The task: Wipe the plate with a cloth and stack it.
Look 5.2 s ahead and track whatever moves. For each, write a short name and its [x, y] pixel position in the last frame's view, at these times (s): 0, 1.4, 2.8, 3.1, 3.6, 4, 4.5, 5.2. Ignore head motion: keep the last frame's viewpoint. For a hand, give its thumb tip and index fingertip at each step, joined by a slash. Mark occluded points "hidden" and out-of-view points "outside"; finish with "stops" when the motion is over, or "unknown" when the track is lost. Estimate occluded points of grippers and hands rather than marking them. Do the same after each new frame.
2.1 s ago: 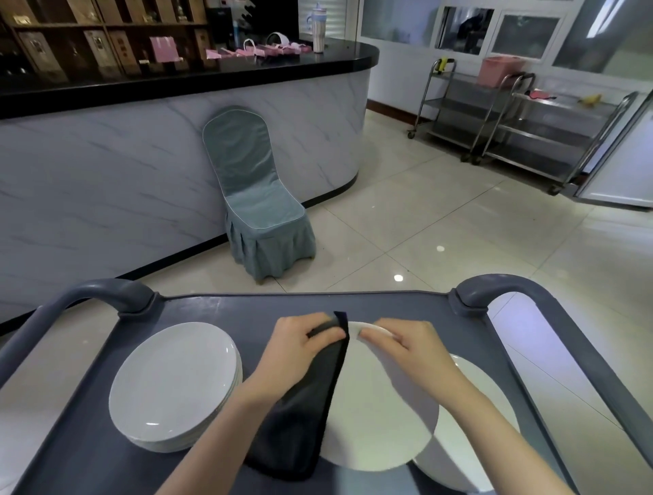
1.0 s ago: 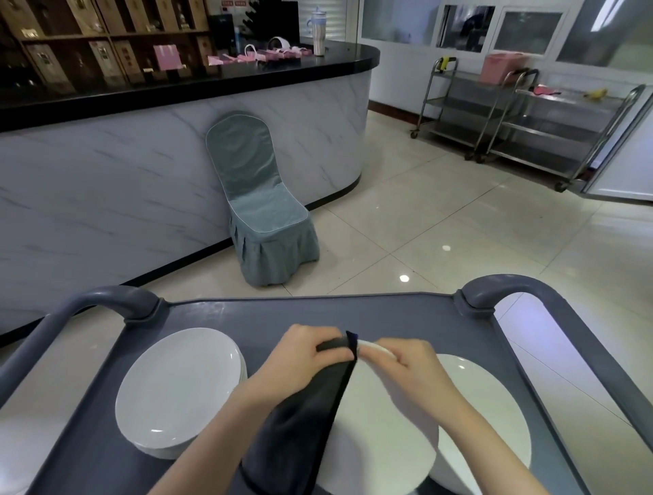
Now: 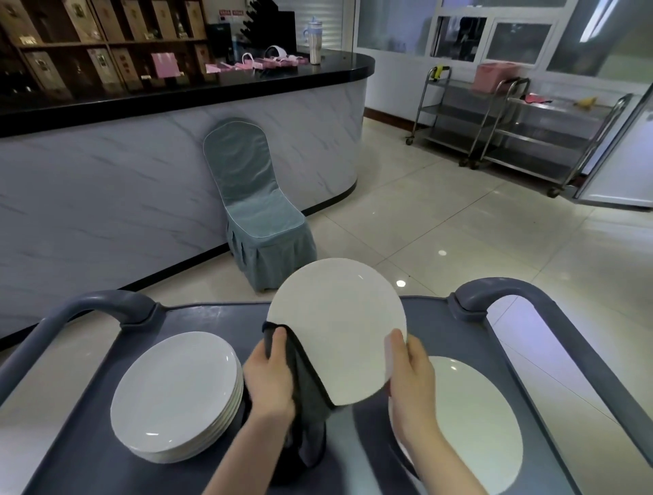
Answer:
white round plate: [337, 331] [352, 370] [345, 351] [361, 352] [364, 358] [359, 353] [372, 376] [356, 384]
dark grey and purple cloth: [303, 400] [280, 396] [293, 347] [309, 366] [312, 375] [308, 370] [301, 369] [300, 361]
left hand: [279, 329]/[292, 344] [299, 322]/[300, 340] [357, 328]/[347, 282] [342, 312]/[339, 274] [346, 323]/[333, 281] [366, 326]/[367, 280] [346, 328]/[347, 280] [332, 323]/[342, 282]
right hand: [392, 328]/[385, 341] [379, 313]/[409, 341] [364, 309]/[345, 332] [373, 313]/[359, 351] [369, 316]/[354, 352] [377, 313]/[356, 334] [391, 313]/[369, 327] [380, 316]/[360, 331]

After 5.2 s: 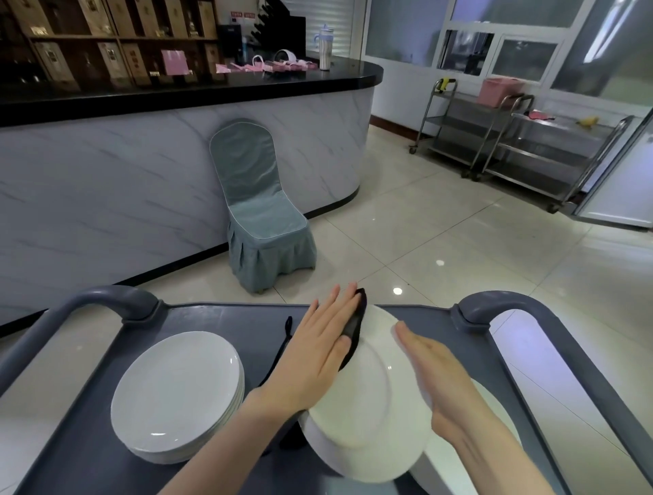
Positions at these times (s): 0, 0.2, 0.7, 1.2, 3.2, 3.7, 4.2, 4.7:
white round plate: [365, 393] [381, 356] [369, 341] [370, 360] [379, 354] [380, 367] [310, 376] [210, 379]
dark grey and purple cloth: [309, 367] [293, 375] [294, 368] [315, 370] [305, 402] [294, 395] [292, 423] [292, 423]
left hand: [342, 330]/[354, 289] [324, 356]/[315, 314] [323, 355]/[307, 314] [375, 345]/[382, 298] [369, 399]/[370, 348] [344, 406]/[351, 361] [282, 347]/[271, 319] [161, 391]/[142, 358]
right hand: [392, 325]/[370, 339] [423, 300]/[412, 317] [422, 298]/[397, 305] [393, 326]/[366, 324] [420, 322]/[394, 343] [415, 333]/[404, 363] [278, 407]/[273, 368] [267, 375]/[271, 353]

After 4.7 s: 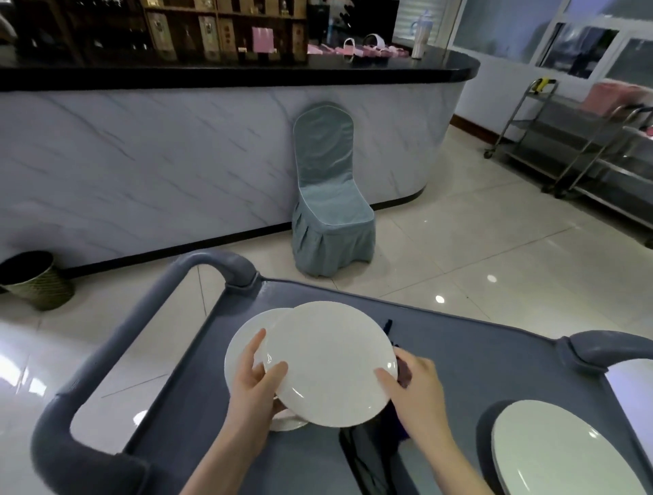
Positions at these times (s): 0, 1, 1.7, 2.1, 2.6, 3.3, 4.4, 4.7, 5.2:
white round plate: [329, 363] [285, 364] [279, 362] stops
white round plate: [566, 461] [566, 461] [566, 461] [552, 480] [546, 480] [473, 426] [472, 401] [455, 411] [464, 406]
dark grey and purple cloth: [380, 434] [380, 434] [380, 434] [380, 434] [380, 434] [383, 416] [439, 410] [420, 406] [435, 423]
left hand: [286, 364]/[272, 329] [230, 370]/[242, 338] [377, 401]/[390, 388] [513, 456]/[501, 429] [501, 458]/[496, 428] [405, 398]/[410, 388] [472, 442]/[487, 413] [494, 413]/[507, 372] [526, 458]/[535, 413]
right hand: [381, 371]/[383, 350] [334, 373]/[334, 346] [455, 420]/[455, 403] outside/[612, 485] outside/[634, 477] [535, 427]/[549, 395] [539, 402]/[522, 395] [536, 394]/[507, 400] [556, 403]/[522, 408]

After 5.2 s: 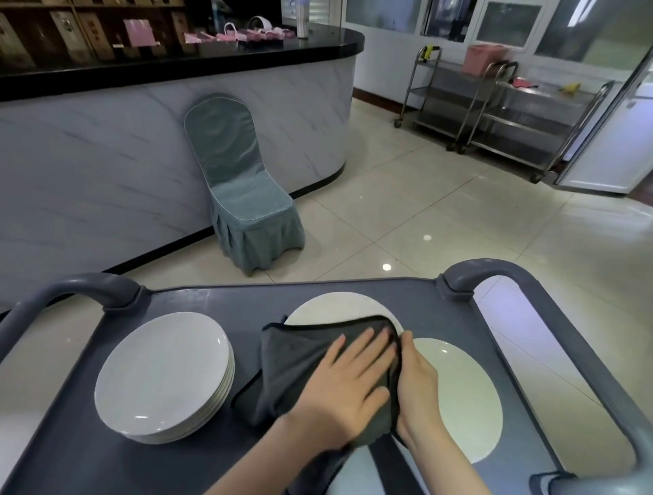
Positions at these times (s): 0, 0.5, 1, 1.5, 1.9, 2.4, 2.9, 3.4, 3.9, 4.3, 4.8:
white round plate: [344, 359] [357, 351] [375, 348] [360, 362] [369, 363] [357, 382] [356, 388] [342, 357] [348, 378] [356, 390] [358, 399]
dark grey and purple cloth: [316, 383] [328, 399] [310, 396] [330, 377] [300, 394] [296, 394] [299, 396] [278, 381] [291, 405] [286, 395] [284, 398]
left hand: [381, 388]/[389, 346] [372, 431]/[390, 393] [342, 401]/[358, 363] [372, 333]/[373, 288] [302, 323]/[300, 336] [302, 321]/[294, 337] [314, 316]/[306, 331] [279, 300]/[277, 323] [284, 330]/[288, 352] [303, 316]/[295, 336] [319, 325]/[309, 335]
right hand: [403, 333]/[380, 346] [420, 324]/[398, 337] [435, 316]/[414, 324] [381, 330]/[370, 348] [397, 317]/[384, 299] [374, 324]/[360, 311] [368, 329]/[354, 320] [368, 331]/[368, 284] [383, 332]/[377, 305] [367, 332]/[357, 305] [361, 333]/[349, 311]

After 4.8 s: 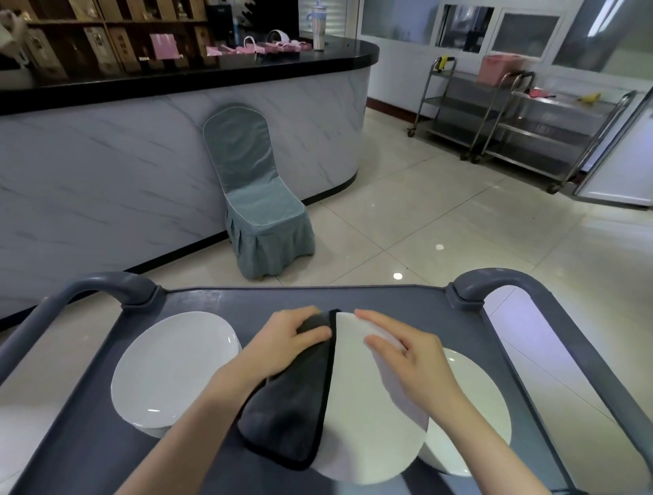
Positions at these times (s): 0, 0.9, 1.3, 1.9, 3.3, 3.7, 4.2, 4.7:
white round plate: [362, 398] [354, 422] [353, 394] [349, 385] [352, 372] [340, 395] [338, 384] [327, 323]
dark grey and purple cloth: [291, 398] [291, 411] [287, 416] [282, 414] [287, 403] [280, 386] [260, 389] [311, 399]
left hand: [327, 327]/[316, 337] [328, 347]/[311, 359] [294, 347]/[295, 358] [284, 350]/[283, 371] [283, 336]/[284, 357] [316, 324]/[307, 336] [292, 322]/[289, 333] [273, 329]/[285, 335]
right hand: [367, 337]/[356, 314] [338, 345]/[359, 367] [375, 334]/[367, 343] [386, 327]/[378, 344] [369, 307]/[358, 306] [338, 324]/[325, 331] [349, 315]/[336, 317] [385, 313]/[381, 308]

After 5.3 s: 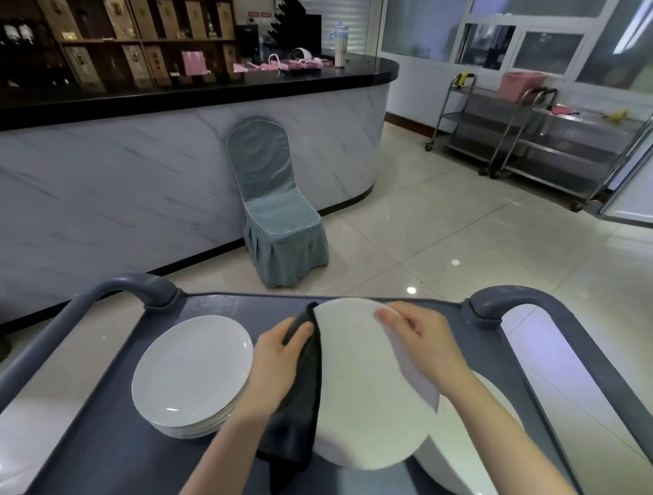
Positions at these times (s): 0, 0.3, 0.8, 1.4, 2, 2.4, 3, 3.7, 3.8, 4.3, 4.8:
white round plate: [367, 384] [347, 355] [366, 387] [353, 382] [340, 348] [353, 342] [358, 327] [368, 345] [363, 339] [383, 368] [381, 363]
dark grey and purple cloth: [294, 398] [313, 418] [297, 388] [277, 398] [304, 410] [276, 383] [314, 345] [312, 344] [315, 347] [303, 360] [291, 365]
left hand: [308, 324]/[312, 339] [287, 340]/[298, 352] [331, 317]/[328, 329] [302, 325]/[302, 337] [287, 348]/[295, 354] [289, 312]/[300, 326] [371, 339]/[366, 283] [366, 344]/[364, 290] [374, 358]/[380, 304] [333, 348]/[338, 301] [321, 362]/[325, 313]
right hand: [379, 308]/[383, 333] [405, 338]/[397, 337] [376, 318]/[385, 339] [376, 328]/[375, 334] [390, 342]/[382, 338] [364, 379]/[338, 360] [381, 289]/[350, 294] [381, 310]/[357, 330] [386, 301]/[359, 305] [423, 324]/[395, 327] [419, 316]/[392, 320]

